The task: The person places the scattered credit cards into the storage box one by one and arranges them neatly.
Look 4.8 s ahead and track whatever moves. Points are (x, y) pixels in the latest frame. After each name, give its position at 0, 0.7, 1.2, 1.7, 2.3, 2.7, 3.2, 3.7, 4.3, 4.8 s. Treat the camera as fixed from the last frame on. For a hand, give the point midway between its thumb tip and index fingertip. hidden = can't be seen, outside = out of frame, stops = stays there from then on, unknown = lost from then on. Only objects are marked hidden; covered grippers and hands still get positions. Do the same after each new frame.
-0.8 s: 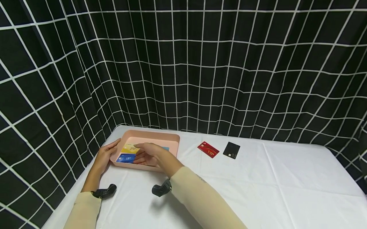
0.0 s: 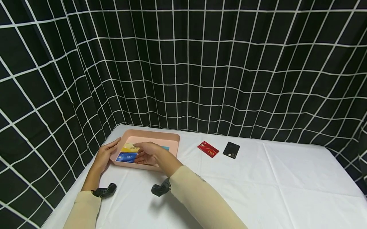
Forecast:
right hand: (148, 146) (149, 147) (150, 149) (151, 152) (160, 159) (168, 163) (179, 164) (189, 163) (203, 158) (210, 153)

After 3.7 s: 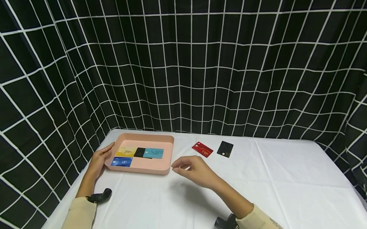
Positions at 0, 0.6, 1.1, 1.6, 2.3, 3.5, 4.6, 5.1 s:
right hand: (182, 164) (196, 158) (203, 153) (210, 148) (220, 144) (227, 143) (227, 145) (229, 145)

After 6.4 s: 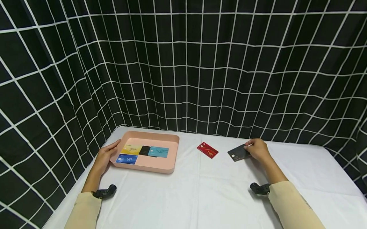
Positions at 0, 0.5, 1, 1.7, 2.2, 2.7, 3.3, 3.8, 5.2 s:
black card: (239, 153) (236, 154) (225, 153) (212, 154) (205, 157) (197, 162) (189, 164) (182, 162) (161, 155)
right hand: (247, 144) (246, 144) (237, 145) (226, 147) (220, 150) (212, 154) (205, 156) (199, 155) (179, 148)

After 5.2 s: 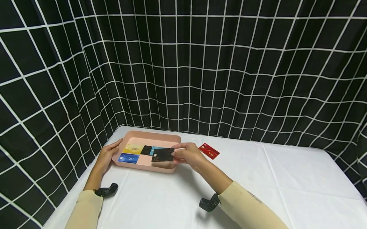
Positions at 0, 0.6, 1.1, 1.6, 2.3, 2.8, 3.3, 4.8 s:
black card: (163, 155) (155, 156) (152, 158) (148, 159) stops
right hand: (181, 148) (173, 148) (169, 151) (166, 152) (165, 152) (166, 152) (165, 152) (173, 152)

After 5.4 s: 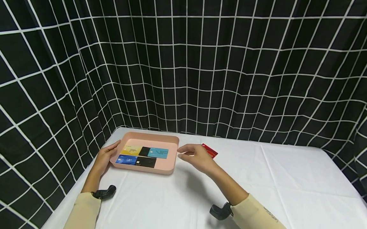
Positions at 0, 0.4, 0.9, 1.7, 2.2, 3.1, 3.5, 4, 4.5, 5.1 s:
right hand: (187, 150) (198, 147) (209, 145) (216, 148) (217, 151) (219, 152) (218, 152) stops

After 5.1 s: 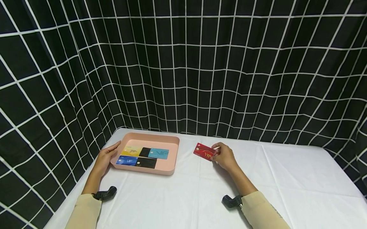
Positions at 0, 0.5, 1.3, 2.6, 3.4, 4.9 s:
red VIP card: (205, 152) (205, 151) (199, 151) (184, 155) (176, 161) (159, 159)
right hand: (218, 150) (218, 149) (213, 147) (199, 150) (191, 155) (174, 151)

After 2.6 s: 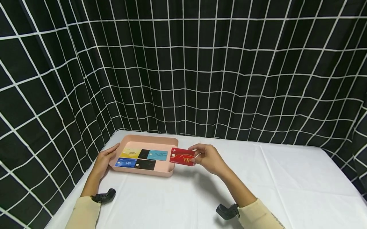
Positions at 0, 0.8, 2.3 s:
red VIP card: (182, 156) (174, 163) (157, 160)
right hand: (198, 151) (190, 156) (173, 153)

